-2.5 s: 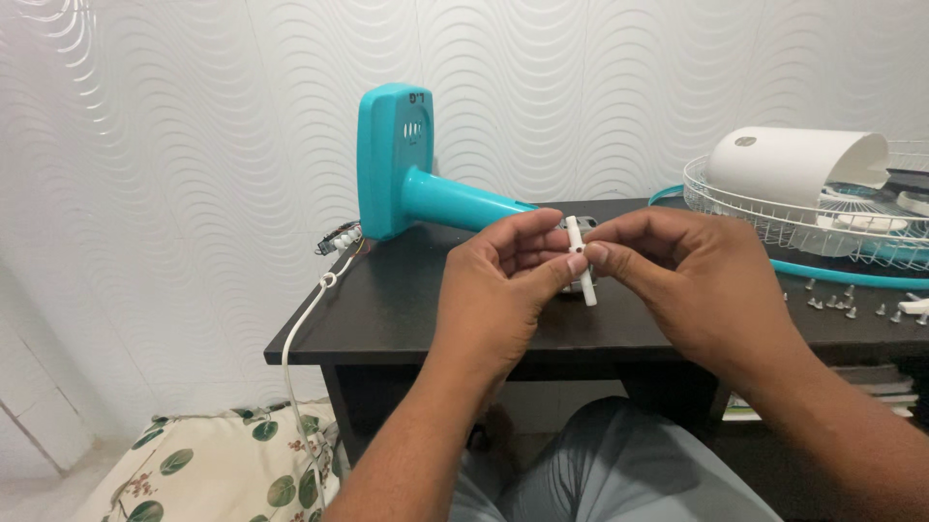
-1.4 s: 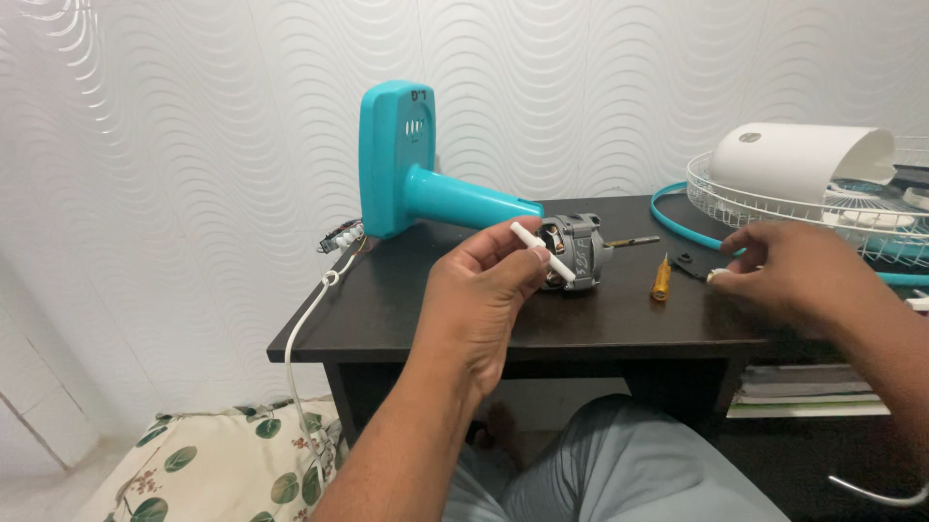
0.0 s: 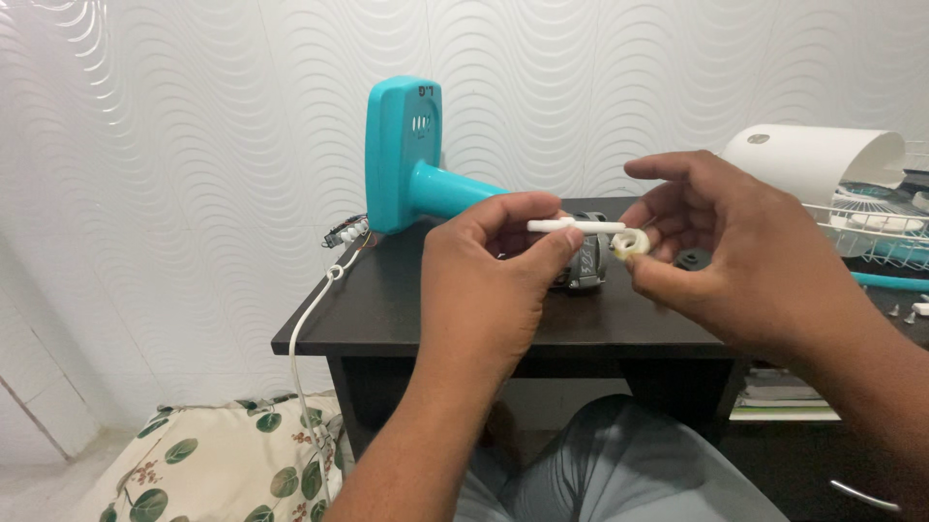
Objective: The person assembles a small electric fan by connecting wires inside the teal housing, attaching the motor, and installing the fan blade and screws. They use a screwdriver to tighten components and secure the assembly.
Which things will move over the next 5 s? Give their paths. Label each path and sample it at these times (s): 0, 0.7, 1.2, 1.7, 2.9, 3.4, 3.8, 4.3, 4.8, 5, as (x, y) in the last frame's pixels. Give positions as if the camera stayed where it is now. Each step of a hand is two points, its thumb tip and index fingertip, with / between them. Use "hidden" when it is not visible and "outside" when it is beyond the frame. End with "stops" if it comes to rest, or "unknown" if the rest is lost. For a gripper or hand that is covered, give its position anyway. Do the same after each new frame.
white plastic shaft: (575, 225) (585, 230) (597, 247) (615, 250) (576, 269) (551, 270) (551, 273) (535, 257) stops
small cream plastic gear: (629, 244) (625, 241) (613, 251) (602, 247) (587, 278) (553, 270) (551, 273) (537, 258) stops
left hand: (572, 234)/(555, 208) (592, 232)/(572, 200) (591, 250)/(570, 216) (587, 258)/(569, 236) (571, 264)/(584, 282) (538, 252)/(550, 269) (538, 254)/(550, 271) (517, 246)/(539, 261) (521, 263)/(529, 263) (520, 258)/(528, 259)
right hand: (641, 271)/(646, 177) (622, 267)/(634, 160) (612, 280)/(620, 161) (616, 256)/(631, 177) (584, 297)/(618, 182) (567, 310)/(600, 257) (575, 309)/(582, 289) (553, 287)/(561, 286) (546, 276)/(554, 283) (544, 269)/(550, 275)

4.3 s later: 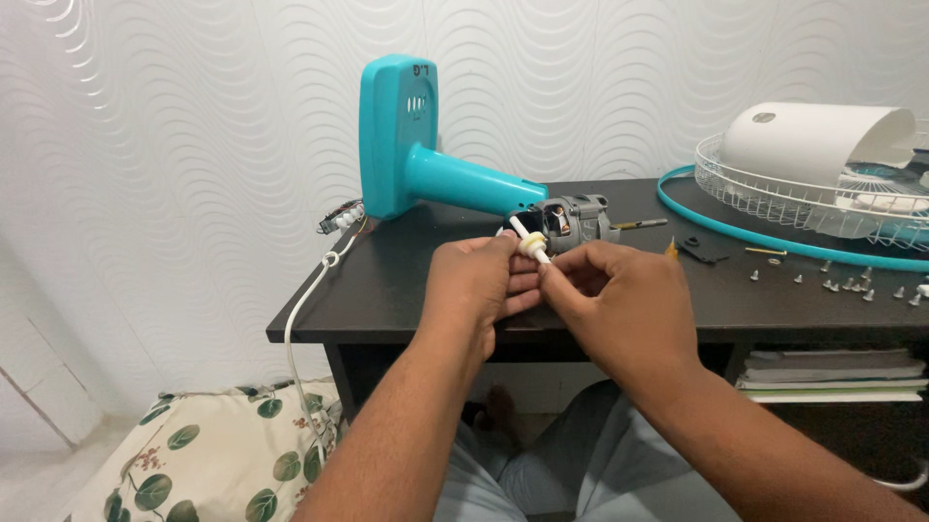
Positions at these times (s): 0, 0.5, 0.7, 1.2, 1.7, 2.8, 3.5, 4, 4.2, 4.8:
left hand: (513, 231)/(535, 247) (517, 249)/(525, 249) (517, 244)/(524, 245) (517, 241)/(523, 245) (489, 234)/(474, 205) (517, 247)/(517, 207) stops
right hand: (549, 272)/(558, 271) (542, 262)/(551, 268) (540, 254)/(547, 260) (538, 257)/(547, 263) (530, 248)/(546, 254) (529, 242)/(545, 243) (530, 235)/(547, 239) (533, 238)/(544, 234) stops

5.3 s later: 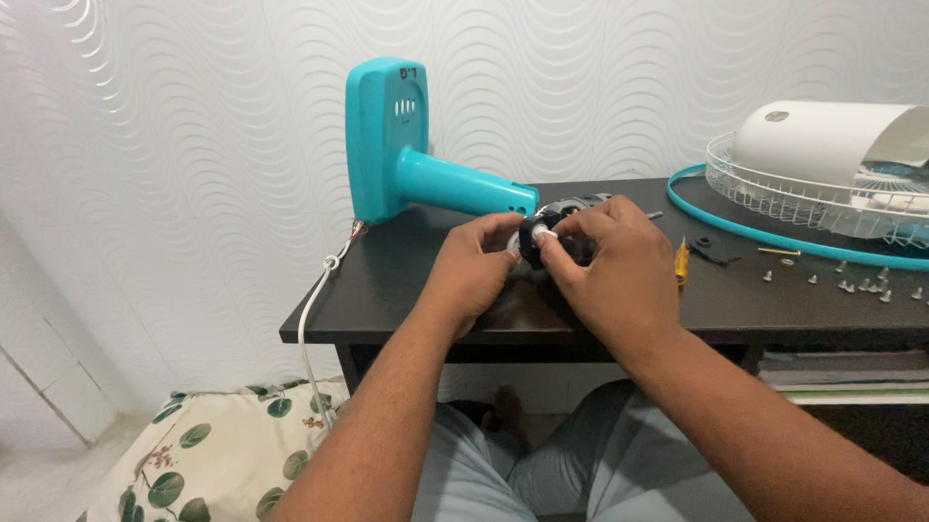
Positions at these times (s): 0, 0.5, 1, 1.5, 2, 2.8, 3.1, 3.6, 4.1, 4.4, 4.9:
white plastic shaft: (543, 233) (544, 234) (541, 232) (543, 233) (543, 233) (548, 235) (557, 240) (603, 208) (626, 205) (605, 216) (581, 227)
small cream plastic gear: hidden hidden hidden hidden (539, 231) (542, 232) (551, 239) (600, 207) (624, 205) (602, 216) (575, 227)
grey fan motor with black gearbox: (560, 220) (563, 219) (562, 219) (563, 220) (560, 224) (571, 219) (571, 227) (572, 239) stops
right hand: (542, 239)/(562, 231) (544, 243)/(555, 228) (541, 237)/(561, 241) (544, 237)/(560, 240) (561, 246)/(562, 209) (554, 245)/(563, 231) (573, 237)/(581, 237) (636, 208)/(631, 225) (661, 202)/(658, 217) (640, 210)/(638, 225) (611, 220)/(603, 221)

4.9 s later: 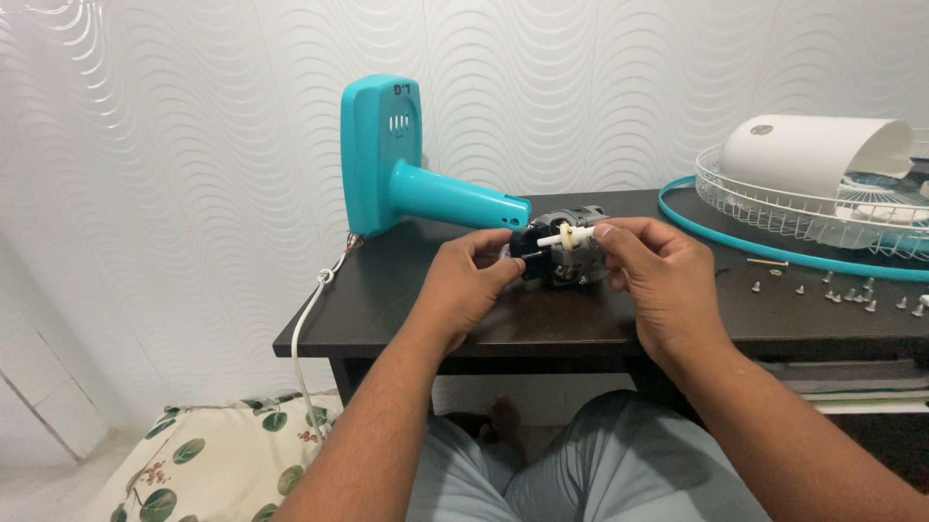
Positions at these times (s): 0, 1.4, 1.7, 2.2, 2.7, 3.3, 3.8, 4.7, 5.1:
white plastic shaft: (572, 236) (552, 253) (553, 252) (554, 253) (548, 253) (553, 251) (570, 245) (537, 270) (538, 269)
small cream plastic gear: (566, 236) (546, 253) (544, 252) (542, 254) (541, 253) (535, 255) (525, 242) (528, 249) (532, 250)
left hand: (522, 264)/(513, 235) (551, 273)/(541, 246) (542, 257)/(540, 253) (537, 247)/(532, 251) (539, 273)/(537, 229) (532, 253)/(536, 255) (515, 239)/(521, 243) (525, 251)/(528, 237) (526, 248)/(533, 234)
right hand: (601, 229)/(593, 231) (584, 244)/(575, 251) (581, 254)/(573, 249) (571, 257)/(567, 257) (571, 259)/(566, 250) (573, 251)/(570, 254) (602, 241)/(592, 254) (560, 266)/(555, 267) (561, 265)/(557, 269)

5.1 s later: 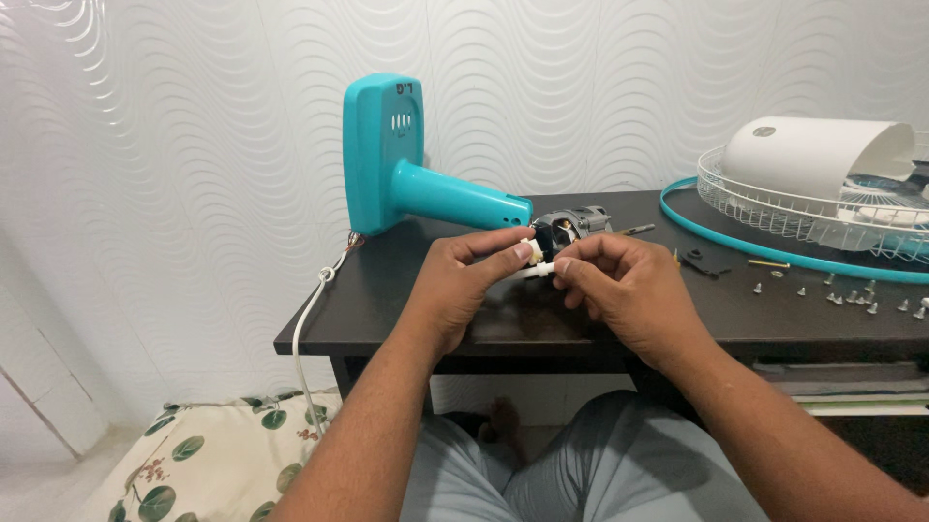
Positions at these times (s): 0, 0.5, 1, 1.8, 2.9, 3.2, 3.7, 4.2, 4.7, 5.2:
white plastic shaft: (539, 270) (535, 276) (537, 275) (561, 251) (548, 257) (543, 260) (550, 258) (556, 250) stops
small cream plastic gear: (533, 251) (535, 255) (535, 257) (514, 239) (538, 255) (544, 258) (547, 258) (557, 248) (559, 248) (550, 247)
left hand: (527, 249)/(534, 235) (529, 254)/(537, 236) (528, 255)/(537, 238) (512, 248)/(513, 225) (536, 265)/(535, 242) (541, 269)/(540, 239) (536, 262)/(539, 232) (496, 237)/(489, 222) (518, 259)/(509, 225) (520, 258)/(513, 224)
right hand: (562, 265)/(558, 269) (563, 263)/(557, 266) (564, 263)/(556, 265) (593, 240)/(583, 243) (575, 258)/(571, 251) (564, 265)/(561, 257) (568, 261)/(565, 255) (573, 252)/(574, 249) (573, 254)/(572, 250) (566, 257)/(565, 250)

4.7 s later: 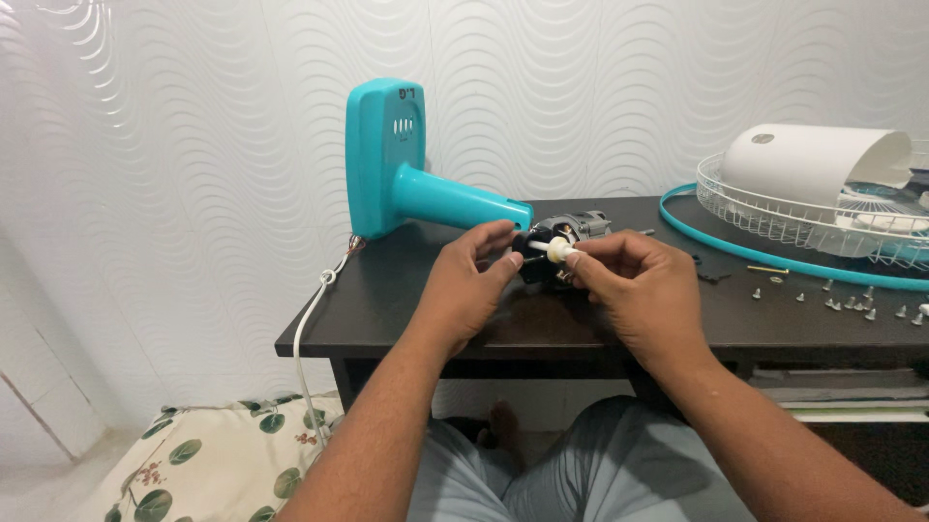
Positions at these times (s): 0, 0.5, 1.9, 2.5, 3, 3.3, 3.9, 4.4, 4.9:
white plastic shaft: (559, 251) (555, 251) (544, 249) stops
small cream plastic gear: (559, 249) (551, 249) (538, 246) (536, 247) (534, 246) (535, 245) (537, 248) (538, 247) hidden
right hand: (573, 256)/(572, 252) (566, 259)/(565, 252) (548, 252)/(555, 241) (539, 255)/(556, 260) (546, 256)/(551, 243) stops

